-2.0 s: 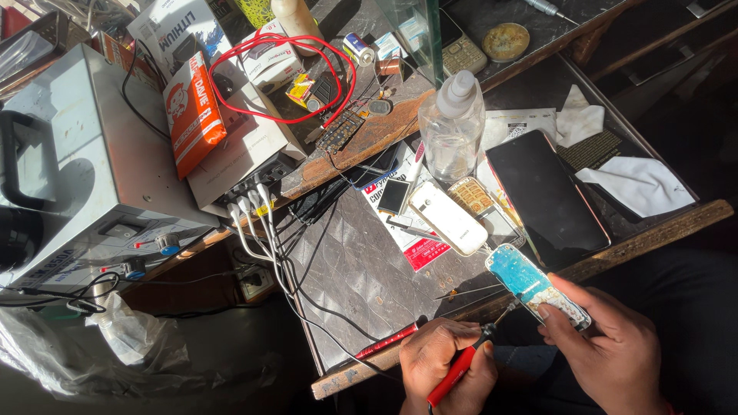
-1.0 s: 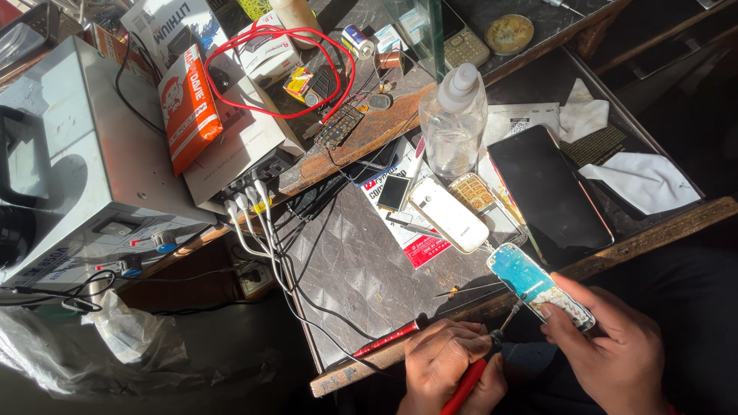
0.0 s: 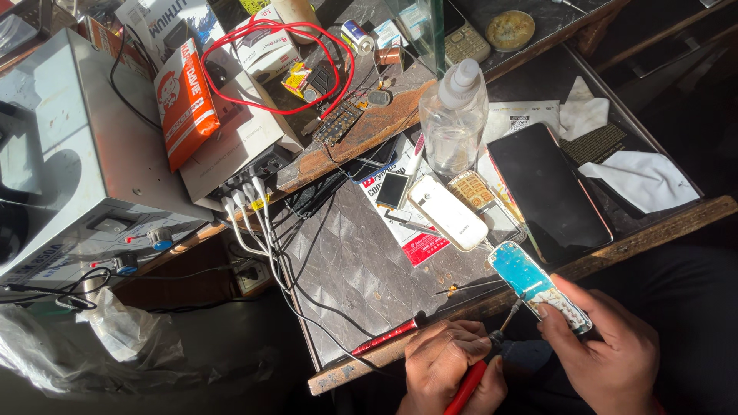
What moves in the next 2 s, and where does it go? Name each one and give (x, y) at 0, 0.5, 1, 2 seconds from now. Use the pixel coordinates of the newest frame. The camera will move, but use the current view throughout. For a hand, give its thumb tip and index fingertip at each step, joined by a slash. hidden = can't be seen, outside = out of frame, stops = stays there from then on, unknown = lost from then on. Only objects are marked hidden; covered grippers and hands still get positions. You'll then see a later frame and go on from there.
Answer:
red-handled soldering iron: (481, 364) (482, 366) (483, 365) (460, 373)
blue and white phone circuit board: (540, 288) (540, 288) (540, 287) (508, 287)
left hand: (498, 359)/(484, 353) (501, 359)/(485, 353) (501, 357)/(486, 353) (470, 354)/(459, 349)
right hand: (543, 309)/(554, 275) (543, 309)/(553, 275) (543, 307)/(553, 275) (511, 296)/(505, 269)

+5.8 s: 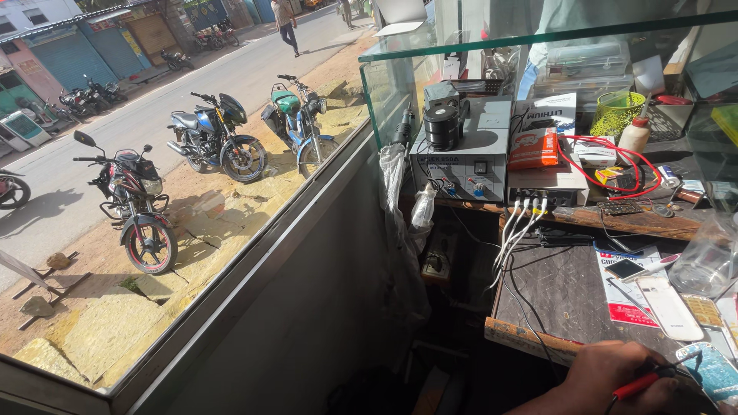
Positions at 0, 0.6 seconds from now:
left hand: (662, 389)/(650, 376) (667, 369)/(651, 356)

